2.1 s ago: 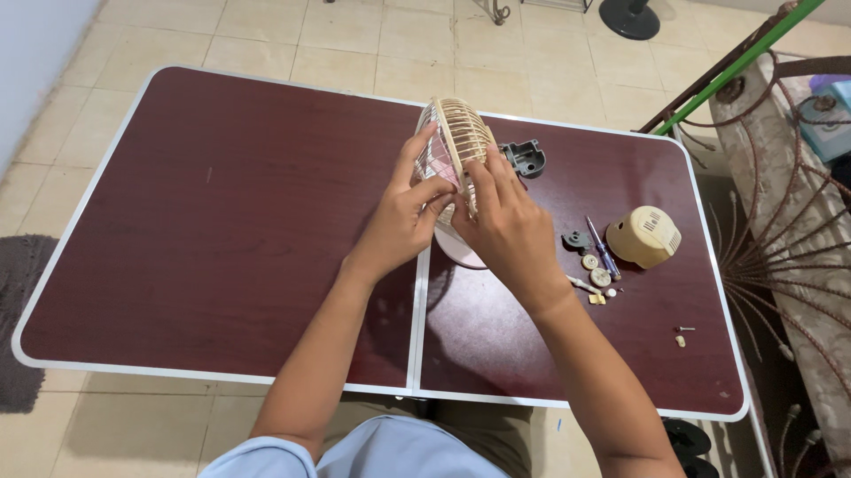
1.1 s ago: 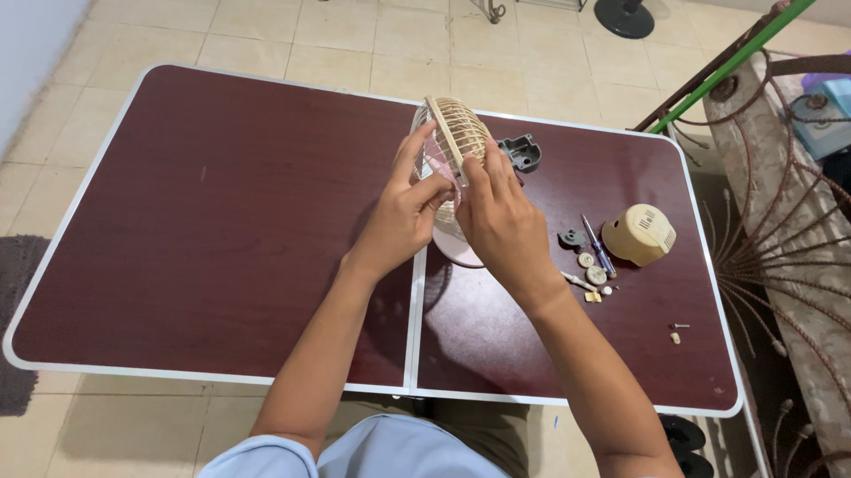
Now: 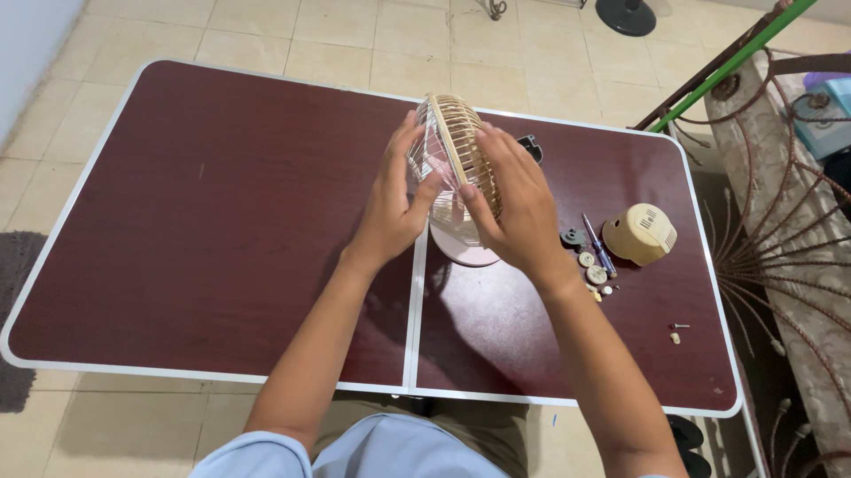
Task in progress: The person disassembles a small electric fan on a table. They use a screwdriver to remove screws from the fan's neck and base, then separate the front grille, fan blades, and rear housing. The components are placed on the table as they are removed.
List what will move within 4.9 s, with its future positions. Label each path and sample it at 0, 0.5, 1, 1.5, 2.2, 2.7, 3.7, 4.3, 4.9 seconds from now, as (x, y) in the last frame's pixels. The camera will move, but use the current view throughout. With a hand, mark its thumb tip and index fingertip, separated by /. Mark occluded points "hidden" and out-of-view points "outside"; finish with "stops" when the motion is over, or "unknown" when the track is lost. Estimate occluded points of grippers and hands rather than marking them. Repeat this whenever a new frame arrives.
small cream fan body with pink base: (468, 179) (464, 190) (464, 203) (467, 204) (467, 201) (466, 196) (479, 184) stops
white wire front grille: (428, 162) (434, 184) (439, 199) (439, 202) (435, 199) (432, 190) (434, 172) (438, 166) (435, 164)
left hand: (437, 176)/(419, 128) (425, 162)/(413, 115) (439, 190)/(420, 132) (437, 193)/(428, 151) (430, 192)/(420, 151) (436, 213)/(410, 147) (460, 253)/(450, 235) (457, 249)/(470, 241) (474, 245)/(462, 239)
right hand: (466, 186)/(483, 135) (460, 110)/(451, 104) (437, 82)/(429, 121) (444, 75)/(429, 128) (450, 74)/(431, 117) (483, 142)/(473, 122) (483, 244)/(513, 206) (485, 242)/(520, 194) (486, 246)/(519, 193)

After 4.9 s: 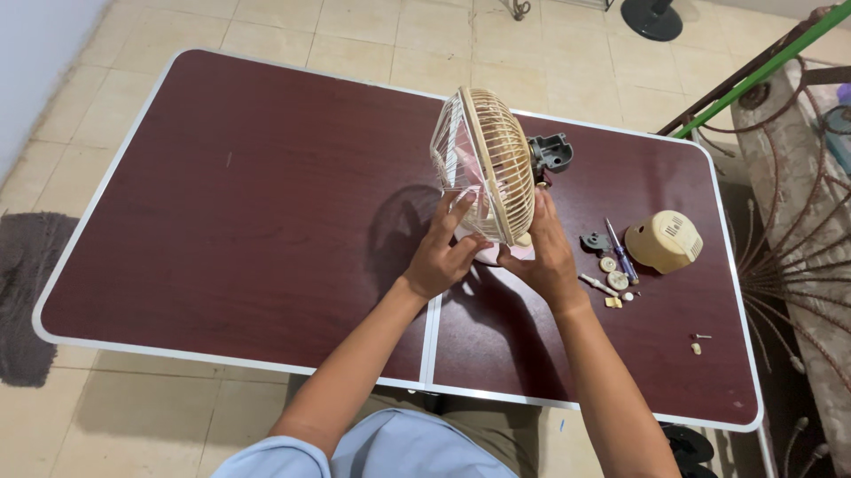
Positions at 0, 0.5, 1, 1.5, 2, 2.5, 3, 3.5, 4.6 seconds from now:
small cream fan body with pink base: (505, 179) (506, 178) (503, 176) (508, 181) (488, 197) stops
white wire front grille: (456, 162) (454, 162) (454, 160) (459, 162) (446, 166) (448, 161) (403, 154) (305, 142) (242, 209)
left hand: (491, 244)/(479, 237) (486, 244)/(470, 237) (486, 235)/(472, 227) (488, 246)/(476, 236) (479, 249)/(471, 236) (470, 252)/(425, 188) (436, 252)/(339, 163) (353, 231)/(234, 160) (263, 263)/(189, 194)
right hand: (502, 246)/(539, 194) (501, 243)/(537, 197) (502, 245)/(537, 194) (492, 252)/(544, 204) (496, 175)/(508, 145) (508, 152)/(504, 139) (476, 163)/(466, 152) (404, 170)/(389, 120) (311, 247)/(319, 182)

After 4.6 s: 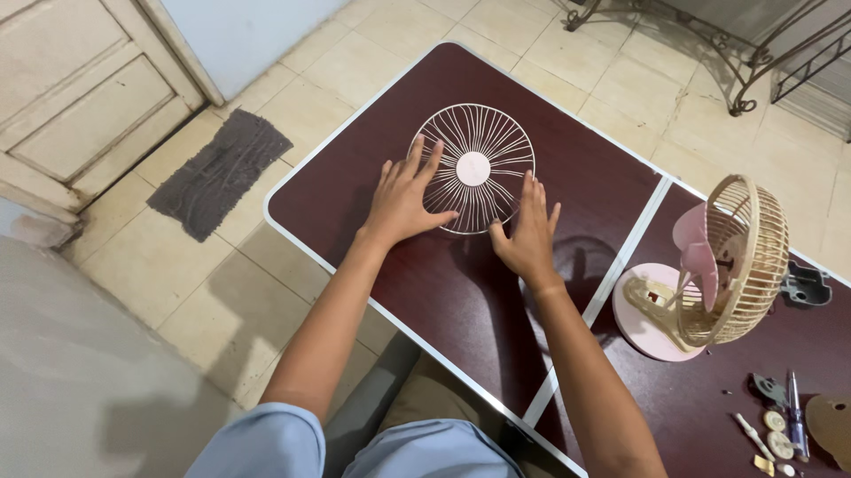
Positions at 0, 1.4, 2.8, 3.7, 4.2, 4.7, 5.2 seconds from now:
small cream fan body with pink base: (718, 279) (718, 279) (718, 279) (727, 239) (723, 239) (721, 240) (732, 242)
white wire front grille: (472, 169) (460, 188) (435, 173) stops
pink three-blade propeller: (697, 255) (697, 255) (697, 255) (679, 222) (679, 221) (675, 223) (663, 221)
left hand: (454, 220)/(437, 140) (485, 203)/(483, 149) (678, 263)/(681, 169) (676, 246)/(698, 214) (677, 245)/(697, 210) (673, 250)/(691, 214) (660, 248)/(667, 219)
right hand: (495, 225)/(533, 173) (515, 200)/(536, 166) (684, 265)/(786, 215) (684, 266)/(778, 219) (683, 266)/(775, 220) (689, 267)/(774, 221) (718, 268)/(786, 221)

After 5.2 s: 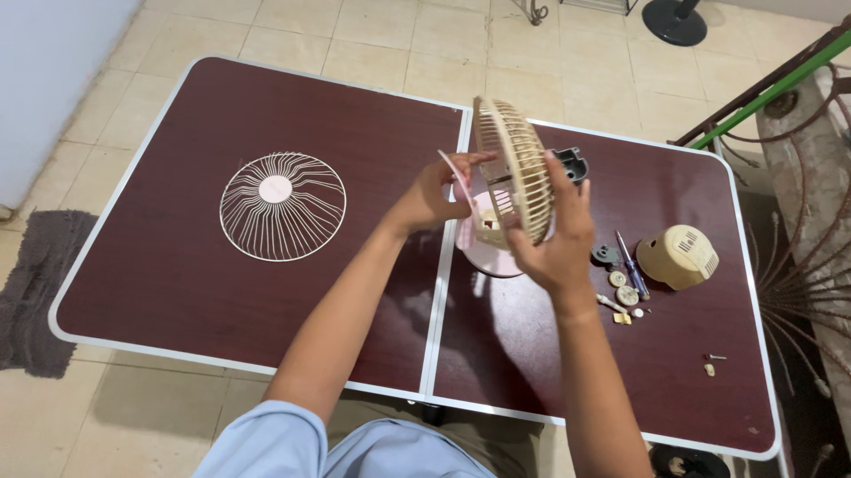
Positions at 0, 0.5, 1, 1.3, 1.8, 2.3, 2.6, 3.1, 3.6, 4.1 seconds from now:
small cream fan body with pink base: (519, 186) (506, 188) (505, 203) stops
pink three-blade propeller: (461, 189) (463, 187) (428, 181) (403, 188) (351, 213) (320, 227) (304, 229) (291, 232) (299, 237) (314, 251)
left hand: (477, 211)/(470, 182) (485, 214)/(476, 162) (467, 201)/(423, 162) (432, 191)/(388, 174) (369, 212)/(333, 204) (333, 243)/(305, 220) (310, 245)/(285, 220) (289, 250)/(268, 218) (297, 246)/(278, 213) (316, 240)/(296, 202)
right hand: (513, 217)/(544, 153) (486, 225)/(533, 159) (434, 251)/(438, 230) (414, 241)/(428, 209) (370, 265)/(371, 233) (333, 280)/(338, 246) (316, 281)/(323, 247) (301, 284)/(308, 252) (308, 288)/(311, 247) (313, 287)/(321, 240)

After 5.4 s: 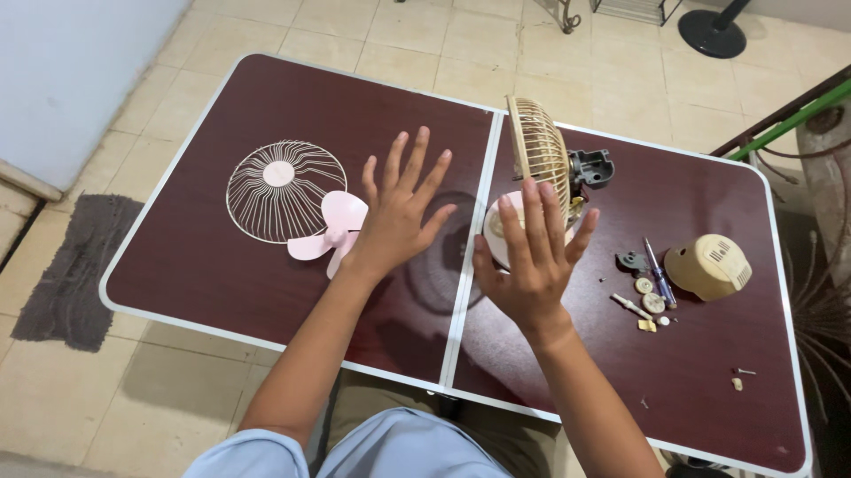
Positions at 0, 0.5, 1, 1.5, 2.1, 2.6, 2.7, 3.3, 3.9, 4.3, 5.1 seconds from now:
small cream fan body with pink base: (545, 175) (545, 175) (555, 182) (544, 182) (539, 185) (535, 191) (532, 186) (518, 183) (528, 172) (527, 165) (525, 154)
left hand: (453, 212)/(448, 153) (515, 266)/(489, 162) (554, 257)/(506, 153) (515, 223)/(501, 138) (514, 200)/(505, 129) (498, 152)/(488, 105) (499, 147)/(487, 100) (494, 128)/(474, 94) (509, 161)/(502, 118) (519, 196)/(529, 166) (533, 213)/(538, 163)
right hand: (480, 234)/(502, 199) (578, 228)/(608, 197) (570, 234)/(608, 200) (544, 241)/(573, 213) (556, 229)/(568, 212) (555, 226)/(561, 215) (553, 222)/(555, 215) (545, 204)/(543, 214) (552, 184)/(544, 192) (585, 164)/(553, 181) (609, 179)/(574, 181)

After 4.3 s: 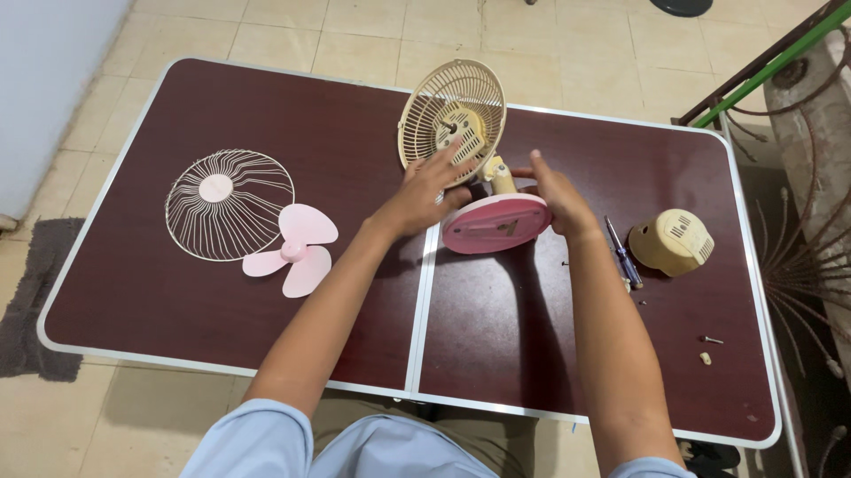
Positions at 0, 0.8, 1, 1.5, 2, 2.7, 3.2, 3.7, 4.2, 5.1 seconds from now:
blue-handled screwdriver: (624, 254) (624, 254) (624, 254) (624, 254) (624, 254) (624, 254) (624, 247) (633, 251) (612, 242) (571, 236)
left hand: (468, 195)/(476, 161) (484, 211)/(482, 159) (490, 210)/(496, 160) (515, 222)/(526, 174) (549, 239)/(567, 195) (579, 272)/(606, 231) (588, 278)/(615, 240) (583, 276)/(614, 238) (536, 214)/(580, 176) (529, 197)/(550, 165)
right hand: (536, 152)/(508, 172) (561, 166)/(528, 170) (561, 179)/(546, 171) (551, 221)/(570, 190) (569, 232)/(585, 204) (648, 255)/(649, 253) (629, 260)/(635, 255) (633, 258)/(642, 243) (611, 256)/(615, 242) (569, 245)/(571, 240)

